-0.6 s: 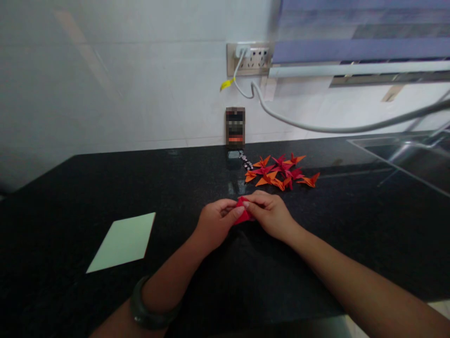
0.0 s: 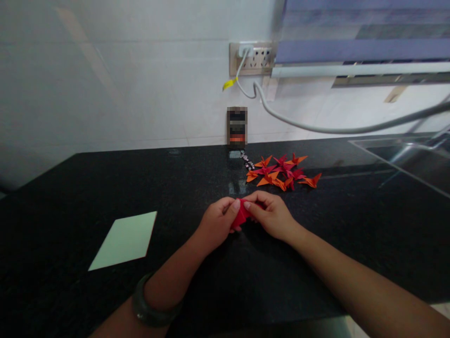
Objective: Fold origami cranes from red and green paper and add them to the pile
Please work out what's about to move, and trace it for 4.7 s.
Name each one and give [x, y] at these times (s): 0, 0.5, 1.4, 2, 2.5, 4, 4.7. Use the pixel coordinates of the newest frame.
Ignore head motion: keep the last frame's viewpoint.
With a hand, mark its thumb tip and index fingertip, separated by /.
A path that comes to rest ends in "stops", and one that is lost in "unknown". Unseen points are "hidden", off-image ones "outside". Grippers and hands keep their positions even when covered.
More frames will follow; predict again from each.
red origami paper: [241, 214] [243, 214] [241, 209] [239, 212] [238, 214] [245, 219] [246, 203]
right hand: [245, 204]/[243, 206] [244, 203]/[241, 207] [247, 202]/[247, 210] [245, 207]/[245, 220] [242, 212]/[244, 208] [254, 209]/[239, 214] [243, 209]/[244, 197]

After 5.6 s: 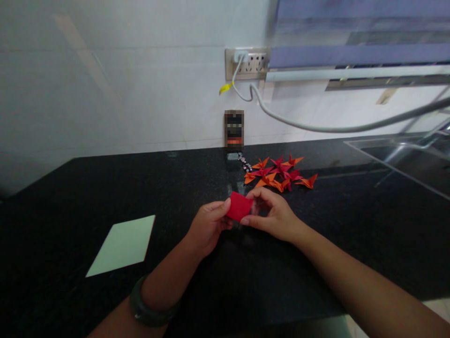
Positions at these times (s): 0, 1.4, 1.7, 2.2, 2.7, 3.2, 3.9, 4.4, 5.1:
red origami paper: [240, 207] [240, 208] [244, 204] [249, 215] [241, 221] [242, 213] [234, 206] [235, 205] [240, 218]
left hand: [232, 200]/[236, 210] [239, 206]/[240, 218] [242, 208]/[241, 215] [243, 208]/[240, 231] [241, 208]/[239, 222] [249, 216]/[243, 221] [233, 202]/[237, 204] [236, 204]/[236, 203] [237, 205]/[241, 211]
right hand: [241, 223]/[245, 203] [251, 206]/[249, 203] [238, 213]/[240, 211] [245, 205]/[249, 218] [238, 211]/[246, 220] [244, 205]/[244, 220] [239, 205]/[249, 206] [239, 204]/[248, 200] [240, 210]/[234, 205]

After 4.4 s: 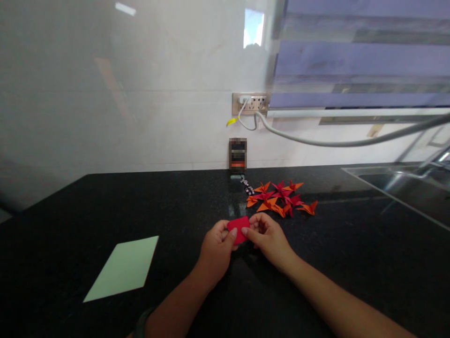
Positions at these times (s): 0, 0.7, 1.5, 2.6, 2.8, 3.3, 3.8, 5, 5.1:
red origami paper: [238, 230] [243, 244] [246, 246] [244, 242] [248, 256] [239, 234] [239, 234] [241, 239] [241, 238]
left hand: [239, 229]/[239, 228] [240, 230]/[244, 236] [241, 231]/[241, 241] [241, 229]/[242, 239] [253, 246]/[249, 260] [241, 228]/[246, 235] [241, 228]/[246, 236] [240, 231]/[241, 239] [241, 232]/[242, 239]
right hand: [242, 229]/[251, 225] [243, 235]/[238, 230] [245, 232]/[248, 240] [245, 235]/[251, 244] [247, 243]/[249, 250] [243, 252]/[236, 241] [246, 238]/[242, 242] [244, 232]/[249, 241] [244, 234]/[244, 237]

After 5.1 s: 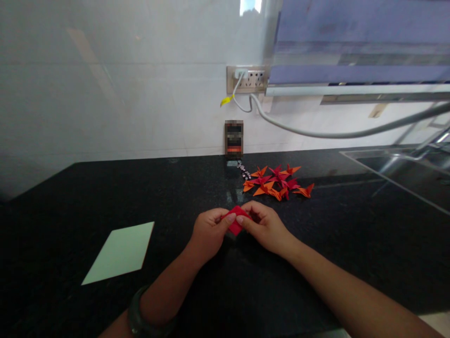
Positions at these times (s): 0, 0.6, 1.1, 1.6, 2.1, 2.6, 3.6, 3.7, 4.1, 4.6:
red origami paper: [236, 221] [235, 212] [235, 211] [237, 210] [238, 223] [240, 229] [240, 218] [241, 220] [238, 215] [239, 223]
left hand: [236, 215]/[237, 222] [234, 211]/[236, 209] [236, 213]/[236, 216] [237, 215]/[234, 218] [240, 222]/[237, 225] [240, 218]/[241, 227] [234, 215]/[235, 222] [237, 217]/[239, 223] [238, 214]/[242, 221] [239, 219]/[235, 214]
right hand: [239, 217]/[239, 220] [245, 216]/[239, 218] [244, 215]/[242, 221] [240, 216]/[243, 196] [239, 221]/[236, 215] [243, 222]/[243, 223] [238, 214]/[237, 215] [239, 215]/[238, 217] [236, 217]/[236, 213] [237, 221]/[236, 209]

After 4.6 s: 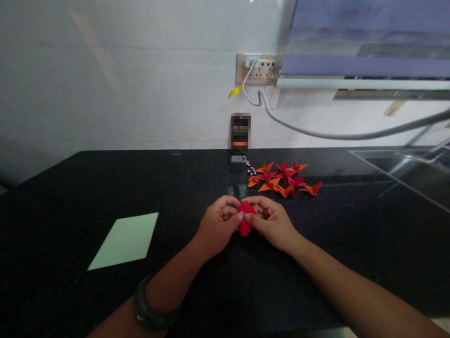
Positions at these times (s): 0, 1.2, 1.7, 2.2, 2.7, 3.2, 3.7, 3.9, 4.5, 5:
red origami paper: [245, 218] [244, 224] [244, 216] [241, 214] [237, 228] [244, 221] [242, 224] [244, 211] stops
left hand: [246, 214]/[241, 209] [240, 213]/[243, 213] [241, 213]/[243, 212] [240, 215]/[241, 224] [242, 213]/[241, 219] [244, 216]/[241, 211] [238, 210]/[238, 206] [243, 209]/[240, 213] [245, 212]/[244, 198] [243, 219]/[246, 200]
right hand: [244, 216]/[242, 204] [244, 212]/[244, 215] [245, 211]/[248, 214] [243, 220]/[245, 222] [243, 219]/[230, 207] [244, 209]/[243, 212] [244, 211]/[248, 220] [252, 201]/[254, 209] [243, 213]/[249, 211] [244, 209]/[251, 210]

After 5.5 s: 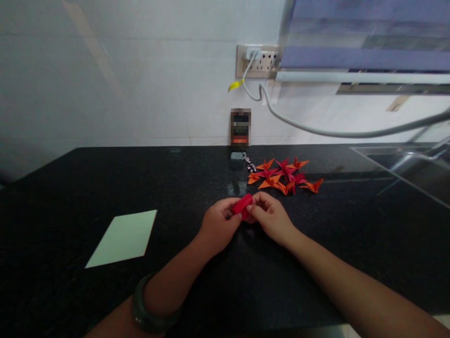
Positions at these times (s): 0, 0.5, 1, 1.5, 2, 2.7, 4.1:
left hand: [244, 215]/[246, 202] [241, 209]/[245, 203] [239, 205]/[242, 201] [239, 205]/[241, 200] [239, 211]/[243, 205] [241, 202]/[245, 204] [234, 197]/[239, 204]
right hand: [246, 207]/[252, 207] [243, 212]/[250, 208] [245, 207]/[245, 206] [245, 206]/[245, 206] [250, 213]/[246, 208] [251, 206]/[252, 201] [245, 219]/[237, 219]

